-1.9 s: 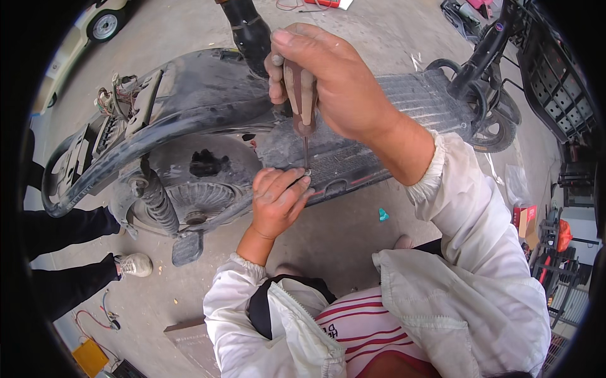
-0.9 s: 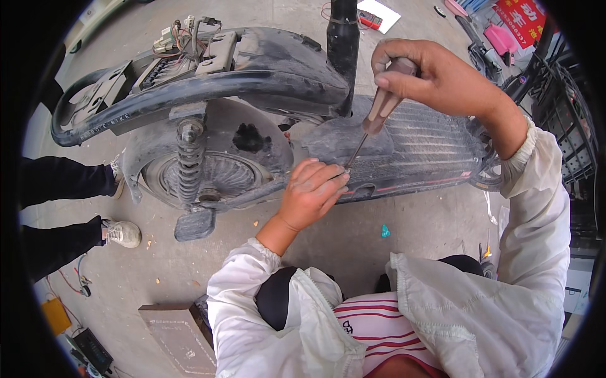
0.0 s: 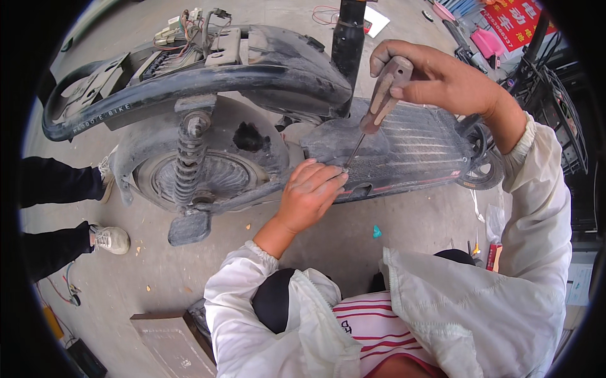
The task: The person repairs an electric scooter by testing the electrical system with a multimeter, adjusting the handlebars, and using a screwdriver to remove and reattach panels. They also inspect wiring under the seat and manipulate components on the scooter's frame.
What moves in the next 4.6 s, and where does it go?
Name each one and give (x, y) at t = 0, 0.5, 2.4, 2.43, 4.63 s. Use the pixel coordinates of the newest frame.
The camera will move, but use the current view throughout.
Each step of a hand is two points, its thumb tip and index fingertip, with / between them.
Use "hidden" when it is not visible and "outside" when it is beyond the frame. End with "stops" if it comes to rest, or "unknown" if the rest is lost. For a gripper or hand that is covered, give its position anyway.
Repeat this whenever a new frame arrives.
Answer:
brown-handled screwdriver: (379, 109) (378, 108) (378, 105) (378, 105) (361, 106)
small dark screw: (345, 169) (348, 169) (353, 167) (353, 167) (363, 169)
right hand: (389, 92)/(378, 74) (371, 81)/(375, 77) (388, 85)/(379, 74) (388, 85)/(380, 74) (359, 83)/(364, 65)

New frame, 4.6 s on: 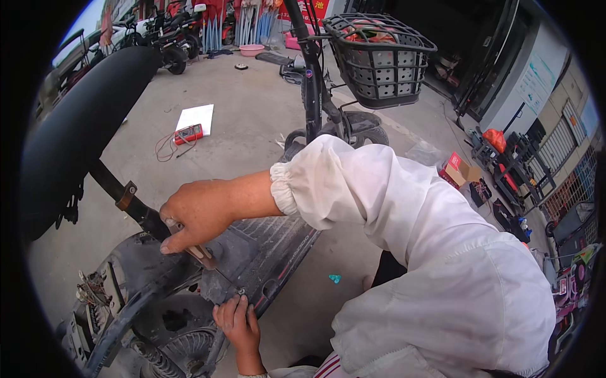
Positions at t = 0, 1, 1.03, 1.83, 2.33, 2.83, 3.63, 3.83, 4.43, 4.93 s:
brown-handled screwdriver: (201, 255) (202, 256) (200, 256) (204, 251) (204, 250) (198, 254) (207, 251) (213, 248) (321, 198) (340, 196)
small dark screw: (241, 291) (238, 299) (237, 299) (239, 296) (239, 297) (228, 297) (236, 287) (240, 283) hidden hidden
left hand: (252, 307)/(247, 299) (254, 304)/(249, 297) (254, 304)/(249, 297) (253, 305)/(248, 296) (255, 307)/(248, 299) (255, 306)/(248, 295) (240, 292)/(229, 285) (241, 293)/(232, 288) (233, 296)/(225, 297) (237, 302)/(236, 294)
right hand: (183, 248)/(181, 223) (182, 248)/(179, 231) (182, 251)/(177, 234) (185, 243)/(184, 224) (188, 235)/(178, 217) (177, 249)/(172, 230) (203, 245)/(180, 237) (222, 246)/(193, 244) (313, 175)/(298, 165) (328, 187)/(317, 187)

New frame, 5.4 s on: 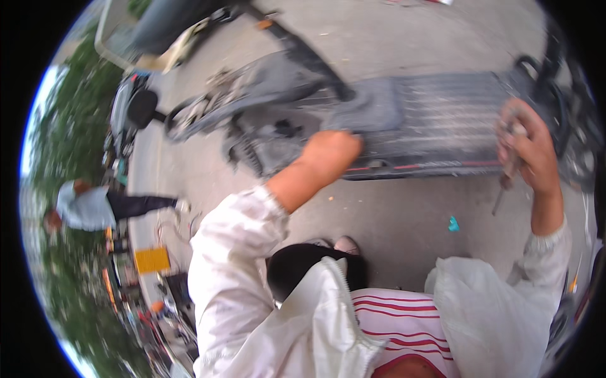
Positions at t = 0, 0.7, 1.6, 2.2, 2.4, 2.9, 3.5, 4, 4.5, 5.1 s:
brown-handled screwdriver: (510, 168) (505, 194) (508, 220) (567, 122) (537, 118) (459, 115) (486, 113) stops
left hand: (342, 153)/(346, 151) (310, 160)/(314, 158) (330, 162)/(328, 157) (332, 169)/(321, 168) (320, 158)/(310, 159) (426, 219)/(427, 219) (475, 120)/(484, 90) (477, 114)/(494, 100) (487, 121)/(477, 108) (483, 103)/(478, 102)
right hand: (510, 138)/(502, 124) (475, 173)/(471, 171) (476, 189)/(475, 193) unknown

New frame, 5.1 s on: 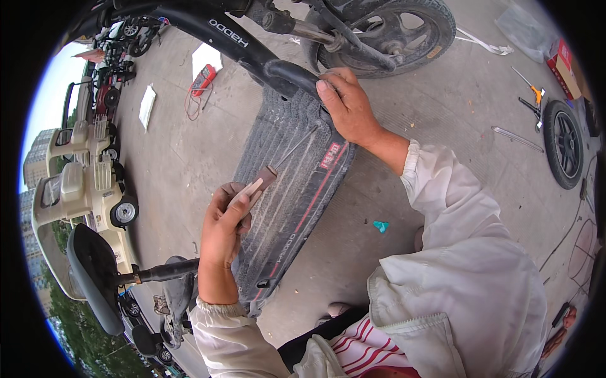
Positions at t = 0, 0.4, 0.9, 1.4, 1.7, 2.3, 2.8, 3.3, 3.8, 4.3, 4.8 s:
left hand: (242, 194)/(248, 188) (227, 182)/(241, 184) (244, 184)/(243, 189) (248, 187)/(253, 191) (243, 200)/(238, 189) (239, 191)/(231, 185) (237, 187)/(238, 187) (238, 191)/(239, 189) (231, 189)/(248, 198) (243, 194)/(241, 190) (255, 203)/(247, 197)

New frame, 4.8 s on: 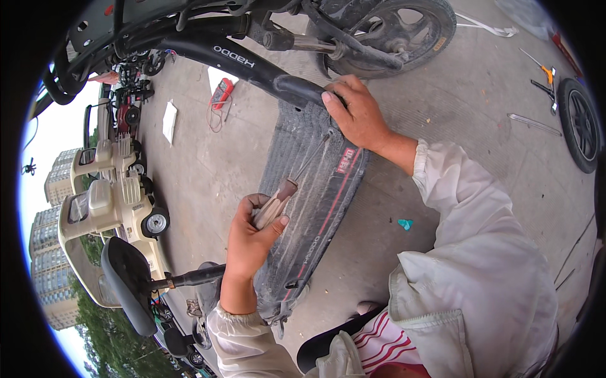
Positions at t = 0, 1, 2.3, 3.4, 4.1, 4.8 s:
brown-handled screwdriver: (281, 196) (275, 192) (274, 193) (270, 202) (265, 205) (327, 250)
left hand: (278, 209)/(271, 204) (243, 206)/(256, 202) (238, 204)/(255, 196) (241, 200)/(266, 197) (229, 206)/(265, 198) (313, 261)/(324, 250)
right hand: (325, 98)/(327, 95) (327, 98)/(329, 95) (327, 97)/(329, 94) (348, 131)/(338, 129) (342, 128)/(334, 129) (328, 144)/(320, 134)

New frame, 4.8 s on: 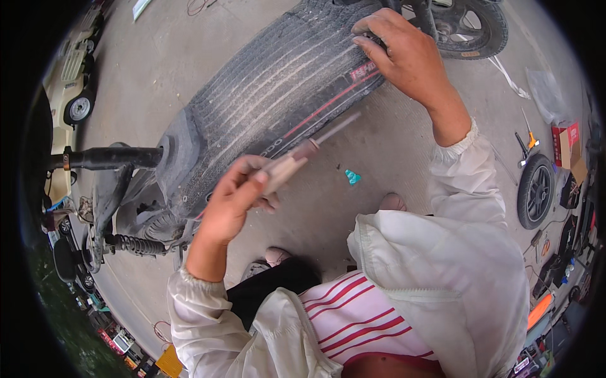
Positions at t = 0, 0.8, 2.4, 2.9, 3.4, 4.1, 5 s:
brown-handled screwdriver: (294, 160) (325, 227) (325, 227) (325, 227) (325, 227) hidden hidden
left hand: (262, 171)/(275, 164) (200, 214)/(211, 204) outside (117, 343)/(121, 342) (56, 243)/(59, 241) (50, 113)/(54, 113) outside
right hand: (361, 42)/(359, 28) (318, 69)/(305, 56) (134, 233)/(144, 223) (70, 238)/(81, 237) (134, 305)/(143, 310) (45, 244)/(51, 244) (135, 111)/(140, 113)

